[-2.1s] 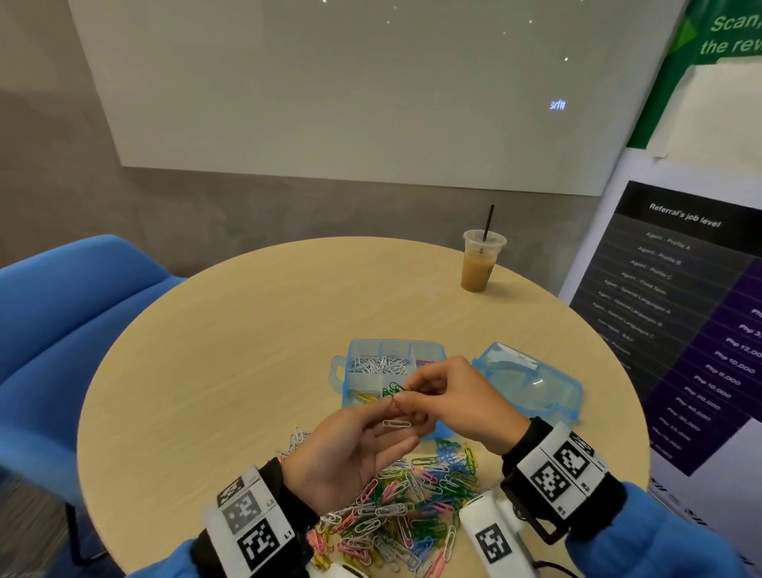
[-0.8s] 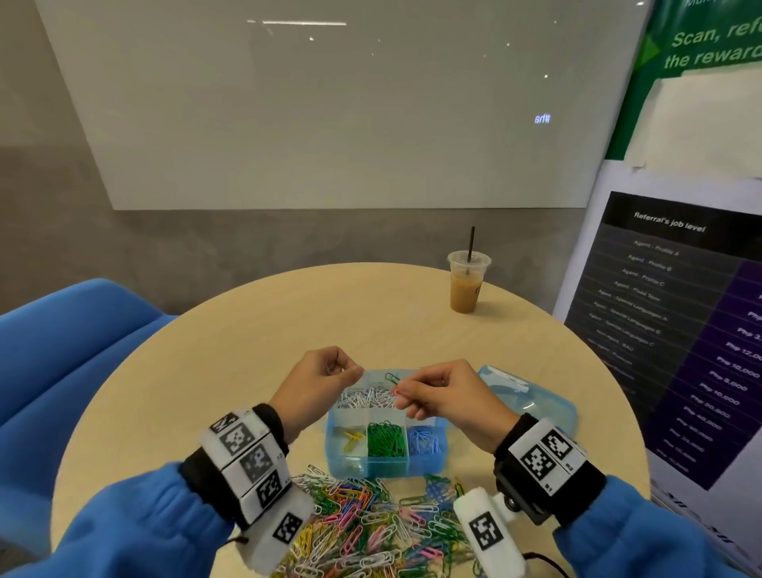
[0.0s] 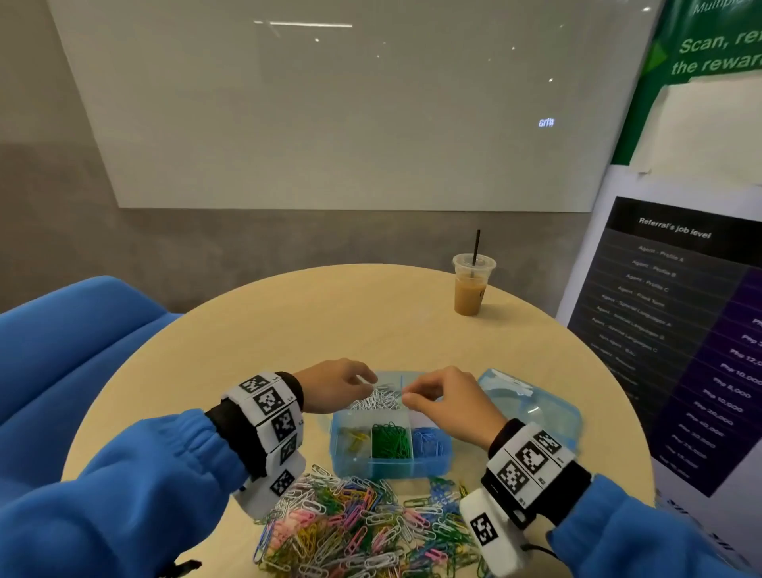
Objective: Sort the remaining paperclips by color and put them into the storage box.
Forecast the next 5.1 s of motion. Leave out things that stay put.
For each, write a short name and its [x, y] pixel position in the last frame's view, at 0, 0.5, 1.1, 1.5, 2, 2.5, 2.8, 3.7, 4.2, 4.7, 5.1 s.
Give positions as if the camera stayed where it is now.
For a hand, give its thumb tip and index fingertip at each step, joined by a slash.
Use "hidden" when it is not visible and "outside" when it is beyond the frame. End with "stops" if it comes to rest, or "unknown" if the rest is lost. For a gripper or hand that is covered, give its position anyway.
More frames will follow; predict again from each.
yellow paperclip: hidden hidden hidden hidden hidden hidden [320, 473] [361, 433] hidden hidden hidden
left hand: [375, 384]/[378, 377] [324, 483]/[332, 459] [313, 557]/[333, 512] [297, 555]/[327, 528] [313, 550]/[323, 533] [312, 538]/[320, 525] [321, 483]/[317, 483] [359, 426]/[354, 422] [361, 385]/[361, 391] [329, 455]/[336, 441] outside/[321, 538]
right hand: [402, 393]/[402, 396] [472, 444]/[476, 441] [457, 433]/[463, 433] [453, 408]/[464, 414] [447, 411]/[459, 418] [448, 412]/[460, 423] [449, 416]/[459, 425] [408, 435]/[421, 445] [434, 409]/[444, 415] [428, 415]/[437, 421] [430, 418]/[439, 426]

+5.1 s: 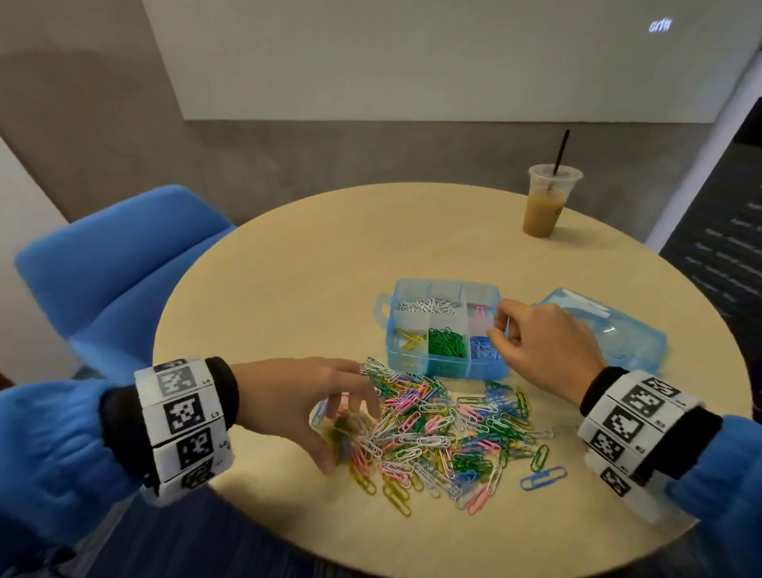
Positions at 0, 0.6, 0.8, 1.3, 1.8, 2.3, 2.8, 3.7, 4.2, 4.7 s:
white paperclip: hidden hidden hidden hidden [446, 411] [434, 322] hidden hidden hidden hidden
left hand: [341, 467]/[376, 414] [367, 443]/[387, 400] [387, 478]/[408, 420] [445, 459]/[442, 426] [447, 415]/[443, 406] [428, 329]/[426, 336] [426, 298]/[420, 281] [426, 406]/[440, 371] [415, 391]/[427, 376] [440, 367]/[436, 366]
right hand: [491, 323]/[500, 332] [489, 330]/[499, 344] [487, 331]/[498, 344] [487, 331]/[498, 344] [487, 329]/[497, 343] [487, 329]/[497, 343] [488, 329]/[498, 344] [486, 329]/[495, 342] [504, 320]/[513, 340] [474, 355]/[432, 392]

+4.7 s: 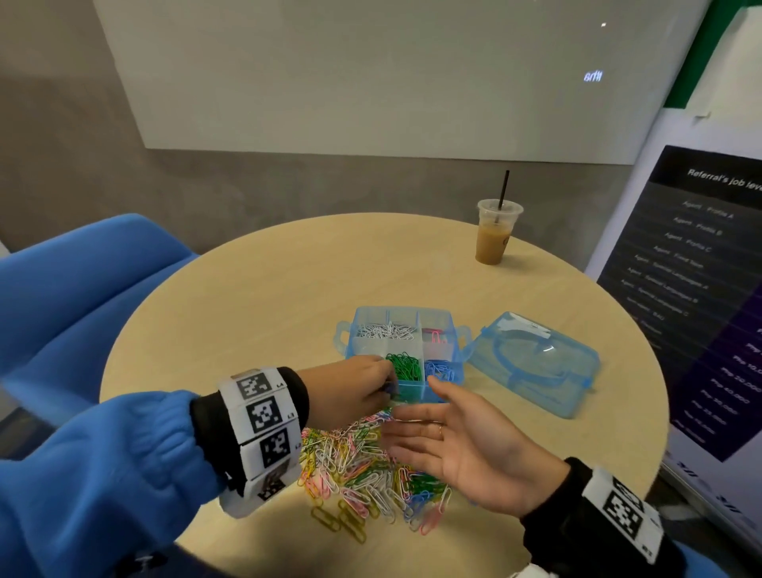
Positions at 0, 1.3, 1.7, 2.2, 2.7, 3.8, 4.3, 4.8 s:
handful of mixed-color paperclips: [389, 391] [388, 392] [376, 400] [398, 401] [394, 399] [388, 398] stops
blue paperclip: hidden [380, 379] [394, 333] hidden hidden hidden hidden hidden
pink paperclips: hidden hidden hidden hidden hidden [381, 373] [407, 308] [376, 322]
yellow paperclip: hidden hidden hidden hidden hidden hidden [418, 306] [387, 323]
left hand: [394, 390]/[391, 389] [366, 374]/[379, 361] [380, 331]/[392, 317] [444, 338]/[447, 323] [410, 388]/[400, 370] [402, 353]/[395, 357] [416, 292]/[414, 294] [386, 310]/[387, 312]
right hand: [424, 377]/[387, 414] [395, 364]/[358, 370] [377, 375]/[338, 380] [376, 374]/[356, 379] [412, 348]/[361, 371] [405, 352]/[357, 367] [408, 352]/[352, 373] [401, 353]/[346, 379]

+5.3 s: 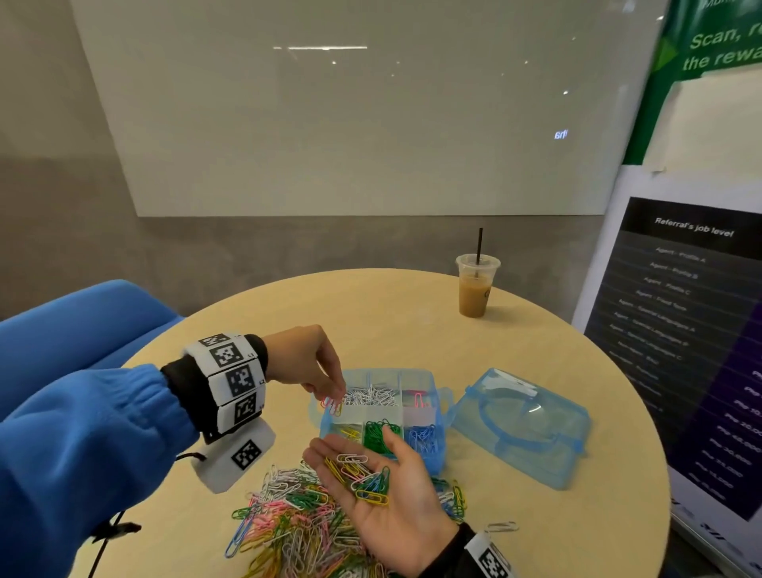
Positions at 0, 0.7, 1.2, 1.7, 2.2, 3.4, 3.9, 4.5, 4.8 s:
pink paperclips: [326, 403] [373, 374] [420, 400] stops
small bunch of yellow paperclips: [335, 470] [334, 470] [335, 468] [348, 468] [336, 459] [343, 452] [335, 418] hidden hidden
left hand: [344, 393]/[345, 392] [377, 362]/[377, 362] [378, 377]/[381, 376] [347, 455]/[354, 447] [337, 460]/[339, 457] [336, 454]/[331, 453] [329, 401]/[325, 403] [353, 428]/[359, 431] [362, 455]/[367, 458]
right hand: [376, 426]/[316, 457] [373, 426]/[314, 462] [383, 421]/[320, 457] [400, 410]/[330, 441] [399, 410]/[328, 444] [382, 420]/[324, 451] [385, 419]/[326, 446] stops

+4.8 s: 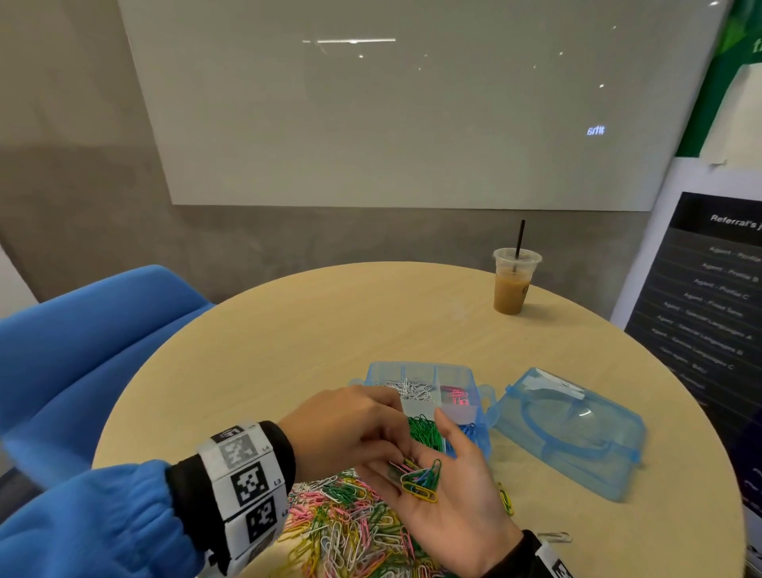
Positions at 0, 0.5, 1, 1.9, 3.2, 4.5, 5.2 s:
yellow paperclip: [406, 454] [403, 449] [401, 443] [405, 421] hidden hidden hidden
white paperclip: hidden hidden [384, 458] [386, 454] [405, 460] hidden [414, 460]
left hand: [404, 450]/[408, 454] [401, 422]/[401, 423] [395, 428]/[402, 430] [402, 418]/[398, 425] [404, 438]/[406, 436] [447, 447]/[431, 435] [386, 392]/[371, 387]
right hand: [432, 410]/[366, 435] [431, 413]/[367, 438] [432, 410]/[369, 437] [401, 436]/[368, 434] [433, 410]/[372, 428] [450, 404]/[383, 421] [446, 405]/[381, 423]

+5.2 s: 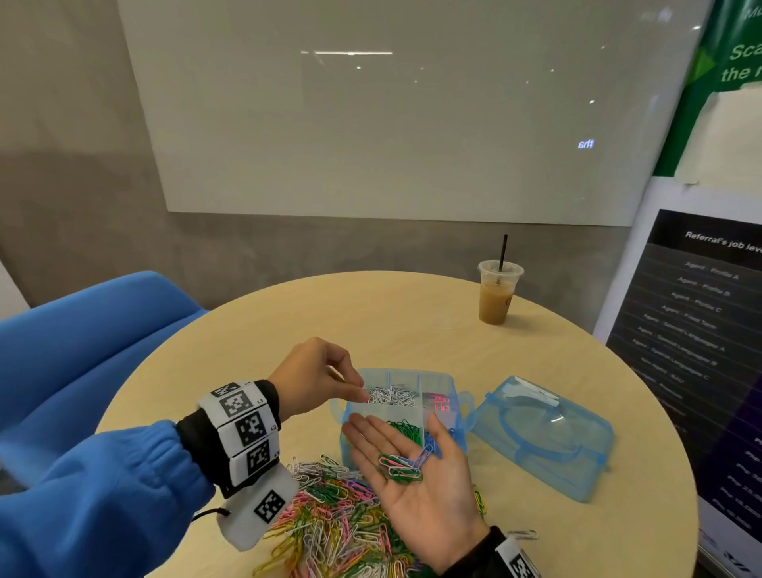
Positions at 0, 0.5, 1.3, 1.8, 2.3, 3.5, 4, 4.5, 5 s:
handful of mixed-color paperclips: [404, 466] [404, 467] [390, 466] [391, 465] [390, 471] [389, 473] [389, 477] [395, 478] [403, 473]
white paperclip: [393, 461] [392, 462] [394, 452] [398, 448] [404, 392] hidden hidden hidden hidden
pink paperclip: hidden hidden [387, 443] [394, 420] [400, 397] [409, 427] [409, 427] [408, 414] hidden
left hand: [369, 398]/[355, 392] [408, 388]/[409, 387] [440, 393]/[444, 393] [395, 439]/[404, 439] [405, 390]/[398, 392] [399, 365]/[402, 375] [416, 422]/[405, 415] [406, 432]/[402, 424] [439, 383]/[433, 379]
right hand: [425, 410]/[363, 427] [427, 408]/[363, 430] [434, 410]/[363, 438] [440, 404]/[363, 424] [432, 408]/[362, 433] [423, 409]/[357, 438] [424, 409]/[357, 438] [420, 413]/[359, 438] [430, 413]/[370, 432]

